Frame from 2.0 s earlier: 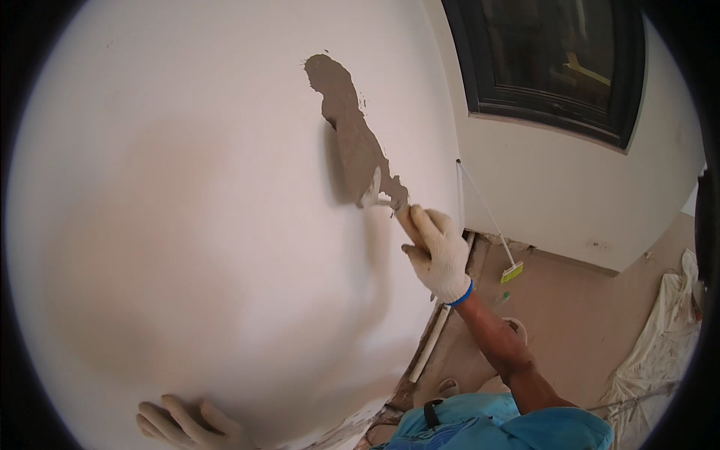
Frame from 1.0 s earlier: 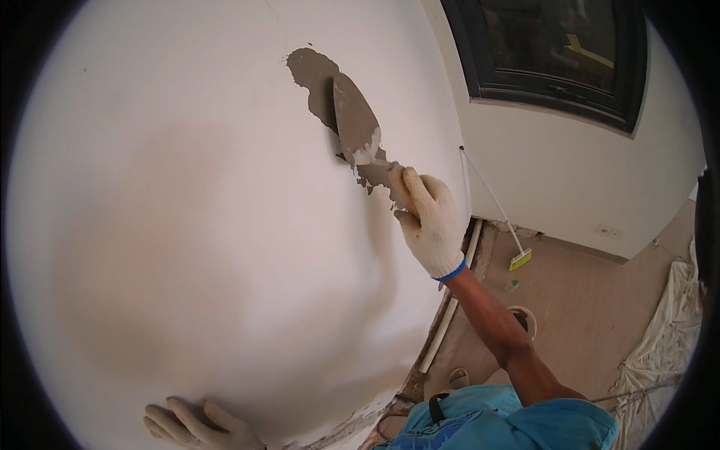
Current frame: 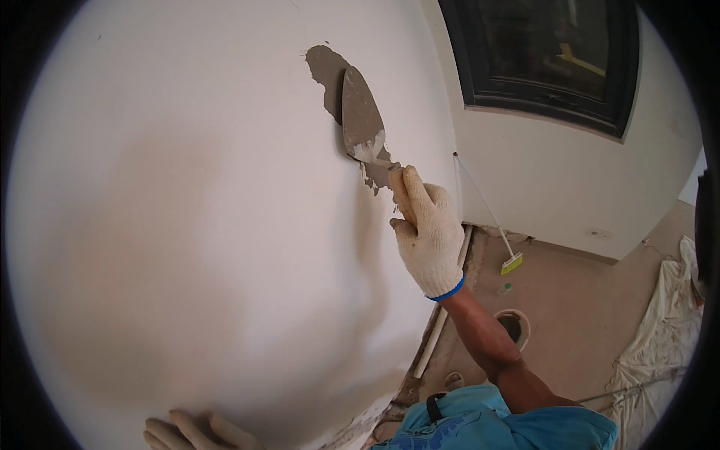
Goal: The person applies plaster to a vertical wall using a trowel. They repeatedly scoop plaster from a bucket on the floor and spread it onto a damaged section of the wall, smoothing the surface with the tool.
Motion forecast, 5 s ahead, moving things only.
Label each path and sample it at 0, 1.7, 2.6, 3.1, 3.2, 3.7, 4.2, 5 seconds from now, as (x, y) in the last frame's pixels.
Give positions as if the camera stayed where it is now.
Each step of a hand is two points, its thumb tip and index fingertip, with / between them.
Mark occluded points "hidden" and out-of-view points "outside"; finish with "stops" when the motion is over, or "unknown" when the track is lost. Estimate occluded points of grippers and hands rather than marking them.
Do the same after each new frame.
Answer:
pointed trowel with wooden handle: (367, 137) (359, 139) (379, 161) (373, 150) (371, 164) (365, 157) (395, 212) (394, 210)
left hand: (210, 418)/(202, 427) (204, 427)/(192, 420) (202, 422)/(199, 425) stops
right hand: (403, 223)/(410, 169) (392, 234)/(405, 173) (405, 241)/(416, 189) (403, 233)/(416, 179) (402, 243)/(412, 191) (393, 244)/(406, 191) (417, 285)/(429, 242) (412, 280)/(424, 238)

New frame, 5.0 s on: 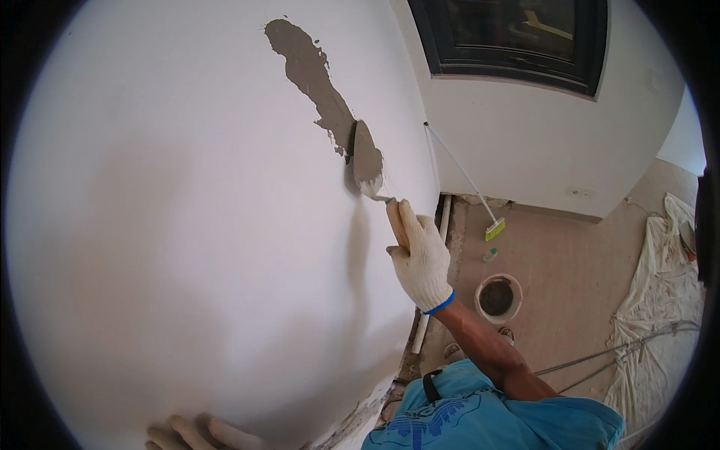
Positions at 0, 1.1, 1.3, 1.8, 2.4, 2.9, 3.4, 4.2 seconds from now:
pointed trowel with wooden handle: (370, 177) (347, 162) (355, 173) (338, 164) (321, 135) (323, 105) (444, 241) (517, 260)
left hand: (193, 423)/(206, 426) (194, 418)/(202, 422) (194, 419)/(201, 421) (197, 419)/(197, 420) (192, 421)/(197, 425) (195, 422)/(201, 425) (204, 419)/(164, 415) (288, 220)/(272, 162)
right hand: (397, 247)/(404, 202) (385, 234)/(390, 184) (392, 244)/(399, 195) (383, 238)/(386, 188) (373, 214)/(371, 161) (372, 191)/(373, 135) (483, 286)/(480, 255) (544, 284)/(536, 272)

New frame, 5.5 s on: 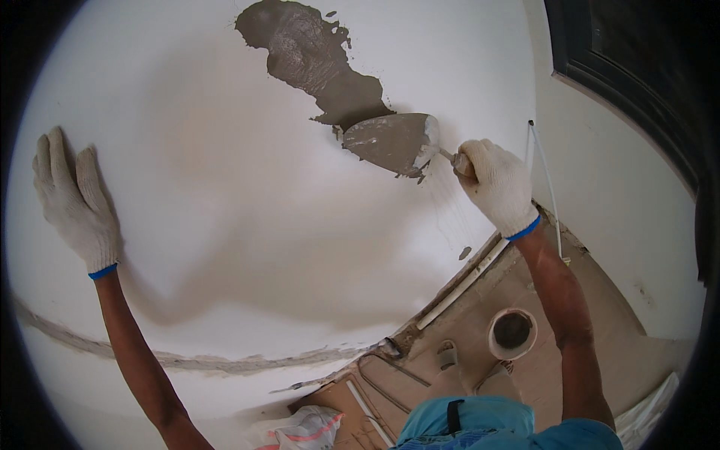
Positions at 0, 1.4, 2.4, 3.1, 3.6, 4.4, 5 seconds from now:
pointed trowel with wooden handle: (412, 145) (405, 118) (429, 108) (406, 89) (421, 99) (420, 86) (377, 92)
right hand: (464, 167)/(469, 161) (461, 131)/(470, 126) (464, 139)/(469, 125) (452, 127)/(457, 109) (456, 133)/(463, 118) (449, 152)/(460, 125) (406, 168)/(420, 131)

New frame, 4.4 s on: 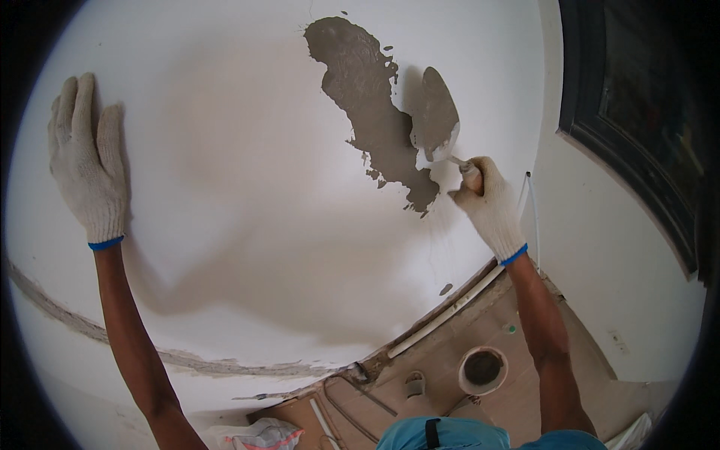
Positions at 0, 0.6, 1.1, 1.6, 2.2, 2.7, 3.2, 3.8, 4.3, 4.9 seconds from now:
pointed trowel with wooden handle: (440, 128) (403, 127) (393, 107) (390, 139) (387, 140) (370, 150) (356, 150) (338, 188) (389, 135) (384, 151)
right hand: (454, 193)/(469, 170) (418, 202)/(435, 170) (404, 179)/(422, 155) (399, 207)/(417, 183) (392, 209)/(411, 182) (390, 218)/(404, 193) (384, 215)/(395, 190) (382, 235)/(390, 208) (400, 201)/(414, 181) (403, 216)/(414, 193)

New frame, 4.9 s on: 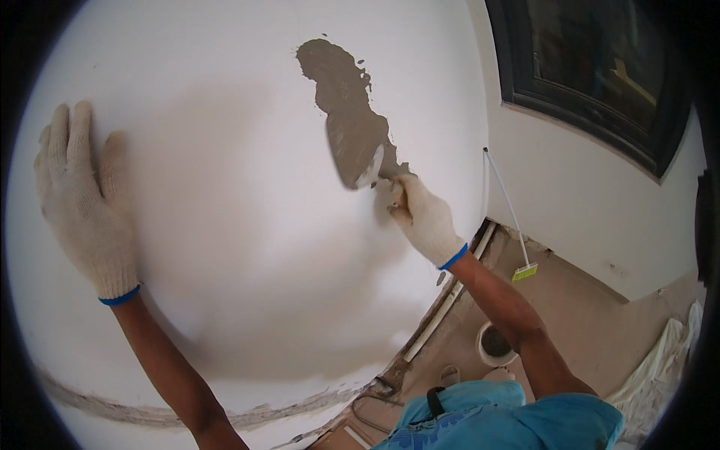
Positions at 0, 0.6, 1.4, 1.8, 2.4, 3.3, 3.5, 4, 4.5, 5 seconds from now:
pointed trowel with wooden handle: (363, 157) (383, 153) (384, 182) (386, 154) (387, 174) (380, 151) (380, 151) (381, 148) (400, 159) (388, 182)
right hand: (395, 211)/(399, 188) (403, 208)/(411, 186) (407, 227)/(413, 207) (405, 211)/(415, 187) (406, 228)/(415, 204) (405, 206)/(412, 186) (405, 205)/(412, 186) (407, 202)/(415, 184) (416, 215)/(425, 196) (408, 232)/(415, 210)

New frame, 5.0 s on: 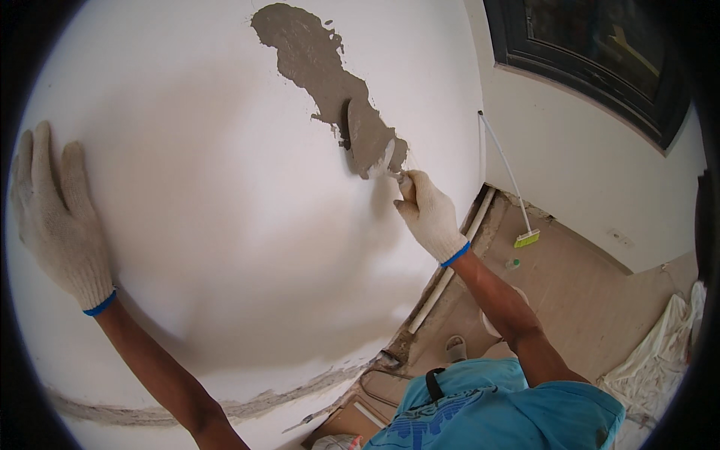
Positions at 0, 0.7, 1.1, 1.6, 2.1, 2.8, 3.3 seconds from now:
pointed trowel with wooden handle: (376, 150) (393, 181) (360, 165) (344, 192) (345, 193) (348, 200) (361, 196)
right hand: (401, 202)/(407, 179) (411, 231)/(418, 208) (386, 213)/(393, 191) (376, 239)/(380, 214) (374, 246)/(380, 224) (376, 252)/(383, 232) (379, 251)/(388, 230)

